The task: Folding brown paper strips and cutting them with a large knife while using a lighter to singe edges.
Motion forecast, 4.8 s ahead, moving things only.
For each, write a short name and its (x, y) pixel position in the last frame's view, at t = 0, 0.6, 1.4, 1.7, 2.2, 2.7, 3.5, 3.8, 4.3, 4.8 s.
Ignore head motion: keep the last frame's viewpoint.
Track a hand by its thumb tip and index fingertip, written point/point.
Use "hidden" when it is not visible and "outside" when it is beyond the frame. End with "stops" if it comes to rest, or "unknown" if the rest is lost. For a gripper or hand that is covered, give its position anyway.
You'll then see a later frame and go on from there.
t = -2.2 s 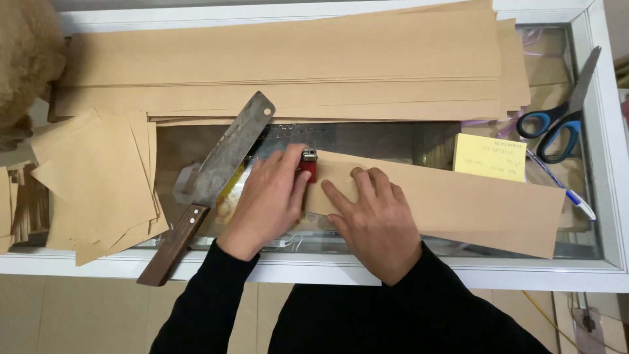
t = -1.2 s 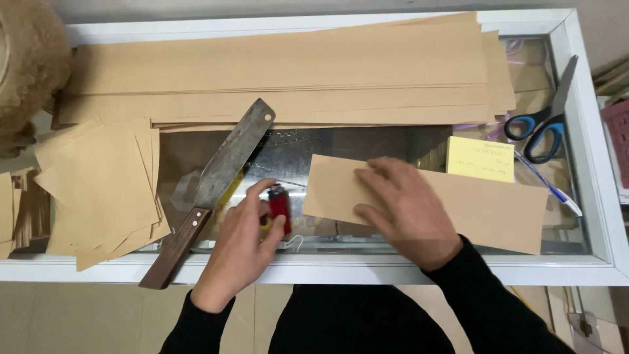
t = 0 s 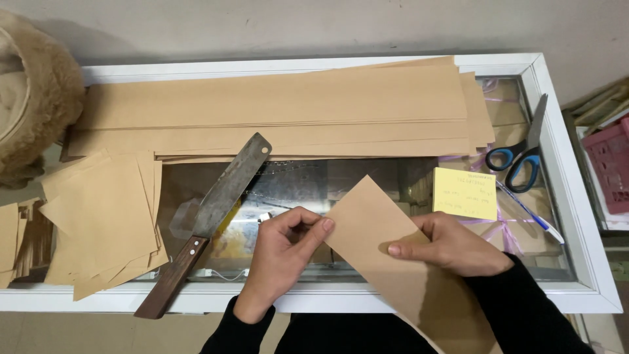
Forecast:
large knife with wooden handle: (209, 221) (209, 219) (281, 223) (283, 223) (279, 225) (279, 224) (315, 214) (314, 209) (309, 217) (288, 225)
brown paper strip: (418, 270) (419, 249) (447, 238) (446, 238) (445, 238) (446, 238) (414, 243) (408, 247) (414, 249) (425, 251)
left hand: (331, 223)/(331, 231) (223, 242)/(184, 214) (277, 249)/(261, 218) (279, 247)/(264, 219) (278, 249)/(262, 221) (278, 249)/(262, 221) (315, 235)/(297, 209) (315, 230)/(297, 204) (309, 239)/(291, 212) (288, 249)/(272, 221)
right hand: (389, 251)/(377, 247) (403, 214)/(396, 222) (446, 204)/(433, 207) (443, 206)/(432, 209) (443, 204)/(432, 210) (445, 204)/(435, 211) (400, 215)/(395, 223) (390, 221)/(387, 229) (396, 225)/(402, 239) (407, 225)/(404, 234)

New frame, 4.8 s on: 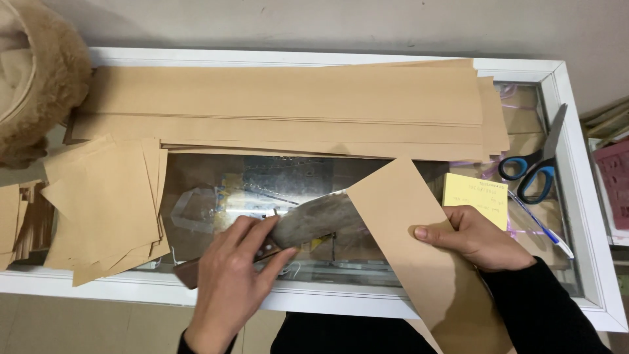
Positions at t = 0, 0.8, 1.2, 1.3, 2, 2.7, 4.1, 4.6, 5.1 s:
large knife with wooden handle: (295, 226) (287, 228) (320, 222) (317, 221) (306, 228) (288, 220) (187, 189) stops
brown paper strip: (432, 260) (437, 267) (411, 267) (409, 268) (419, 273) (421, 283) hidden (347, 124) (325, 216)
left hand: (293, 250)/(278, 220) (281, 250)/(269, 217) (320, 239)/(307, 209) (319, 240)/(306, 208) (303, 250)/(289, 216) (281, 244)/(266, 211) (248, 225)/(240, 197) (257, 229)/(248, 204) (302, 240)/(294, 152)
right hand: (415, 232)/(411, 241) (418, 241)/(409, 242) (394, 245)/(386, 246) (393, 247)/(384, 247) (404, 254)/(395, 254) (402, 267)/(401, 271) unknown

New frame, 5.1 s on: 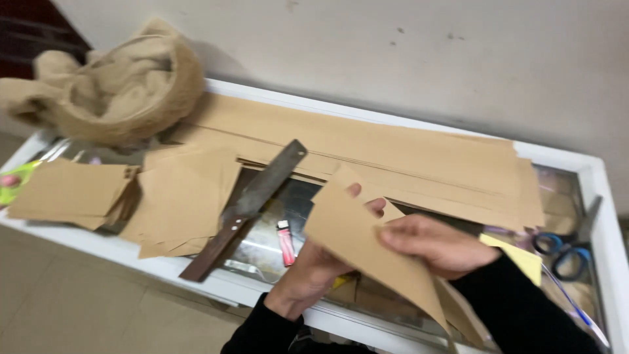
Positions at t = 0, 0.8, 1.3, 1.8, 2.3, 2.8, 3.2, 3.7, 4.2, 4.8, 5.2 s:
brown paper strip: (378, 251) (352, 234) (381, 258) (391, 265) (396, 267) (392, 267) (393, 269) (393, 269) (393, 270) (383, 263) (362, 254)
left hand: (364, 263)/(359, 191) (279, 207)/(280, 233) (345, 244)/(345, 202) (412, 297)/(426, 262) (414, 294)/(409, 250) (359, 271)/(363, 236) (361, 272)/(363, 238) (360, 271)/(362, 237) (357, 271)/(362, 238) (357, 272)/(360, 240) (360, 271)/(354, 234)
right hand: (382, 237)/(359, 251) (489, 248)/(433, 254) (437, 274)/(441, 292) (445, 265)/(432, 279) (432, 272)/(430, 283) (434, 274)/(441, 292) (435, 274)/(443, 293) (435, 275)/(448, 294) (437, 275)/(439, 289) (369, 252)/(366, 233) (361, 260)/(358, 242)

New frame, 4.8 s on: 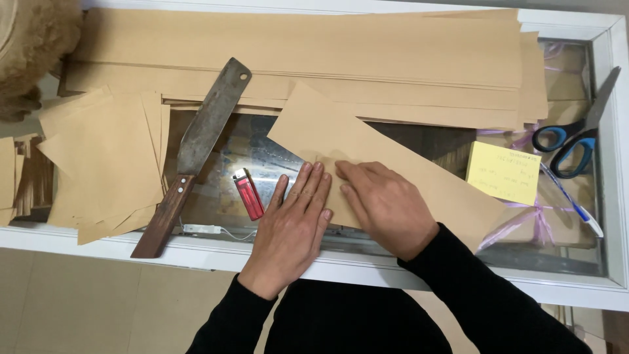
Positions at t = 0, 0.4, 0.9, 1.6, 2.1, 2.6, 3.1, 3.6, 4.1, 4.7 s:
red lighter: (248, 195) (248, 195) (240, 193) (295, 180) (305, 190) (314, 154) (306, 169) (303, 201) (267, 203) (264, 202)
brown paper strip: (359, 197) (333, 191) (354, 194) (362, 193) (365, 192) (363, 192) (359, 194) (362, 196) (364, 195) (370, 199)
left hand: (330, 213)/(330, 175) (332, 212)/(321, 169) (258, 189)/(217, 163) (303, 193)/(300, 168) (300, 194)/(318, 174) (311, 159)/(320, 146) (308, 181)/(313, 152) (302, 213)/(311, 186) (273, 216)/(264, 174) (276, 206)/(266, 169)
right hand: (341, 188)/(336, 166) (333, 198)/(328, 177) (318, 220)/(315, 188) (319, 222)/(318, 190) (321, 220)/(319, 188) (321, 221)/(319, 188) (324, 221)/(321, 189) (323, 218)/(321, 190) (341, 214)/(329, 185) (370, 187)/(378, 173)

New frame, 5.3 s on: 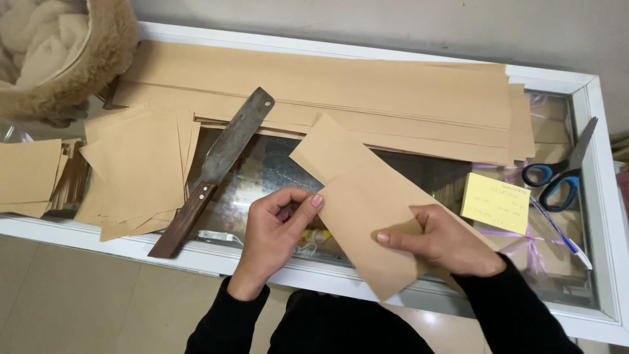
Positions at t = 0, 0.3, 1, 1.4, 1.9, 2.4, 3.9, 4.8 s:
large knife with wooden handle: (214, 169) (214, 169) (232, 170) (289, 195) (288, 195) (314, 195) (326, 206) (303, 210)
brown paper strip: (376, 231) (386, 226) (423, 209) (438, 199) (436, 199) (419, 204) (406, 222) (409, 223)
left hand: (323, 198)/(323, 204) (273, 194)/(273, 191) (235, 201)/(204, 162) (282, 219)/(265, 192) (280, 219)/(265, 192) (313, 215)/(296, 190) (323, 226)/(307, 198) (295, 230)/(283, 200)
right hand: (371, 241)/(381, 245) (385, 240)/(396, 243) (425, 209)/(415, 215) (441, 202)/(432, 202) (438, 201)/(428, 205) (420, 208)/(413, 210) (407, 225)/(403, 232) (412, 227)/(407, 235)

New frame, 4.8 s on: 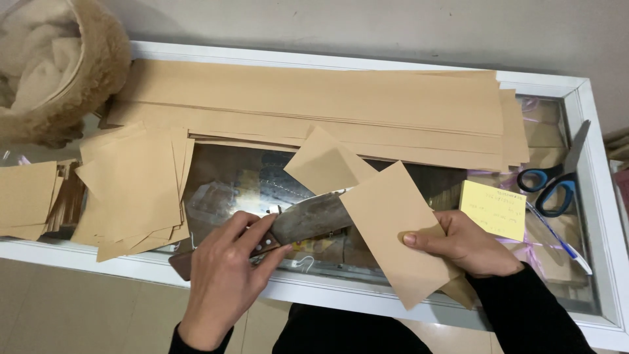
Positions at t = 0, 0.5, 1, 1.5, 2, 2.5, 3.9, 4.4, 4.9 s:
large knife with wooden handle: (295, 225) (324, 225) (291, 226) (319, 224) (300, 221) (309, 221) (239, 179) (226, 181) (252, 122)
brown paper strip: (402, 234) (386, 245) (398, 246) (383, 251) (388, 251) (386, 254) hidden hidden (203, 177)
left hand: (286, 246)/(273, 216) (325, 243)/(309, 214) (285, 247)/(274, 214) (320, 242)/(309, 211) (296, 244)/(283, 211) (304, 243)/(291, 214) (237, 212)/(218, 203) (195, 199)/(212, 191) (156, 231)/(133, 192)
right hand: (404, 238)/(401, 245) (390, 252)/(387, 255) (402, 252)/(400, 254) (389, 256)/(385, 259) (397, 254)/(390, 255) (393, 257)/(384, 256) unknown

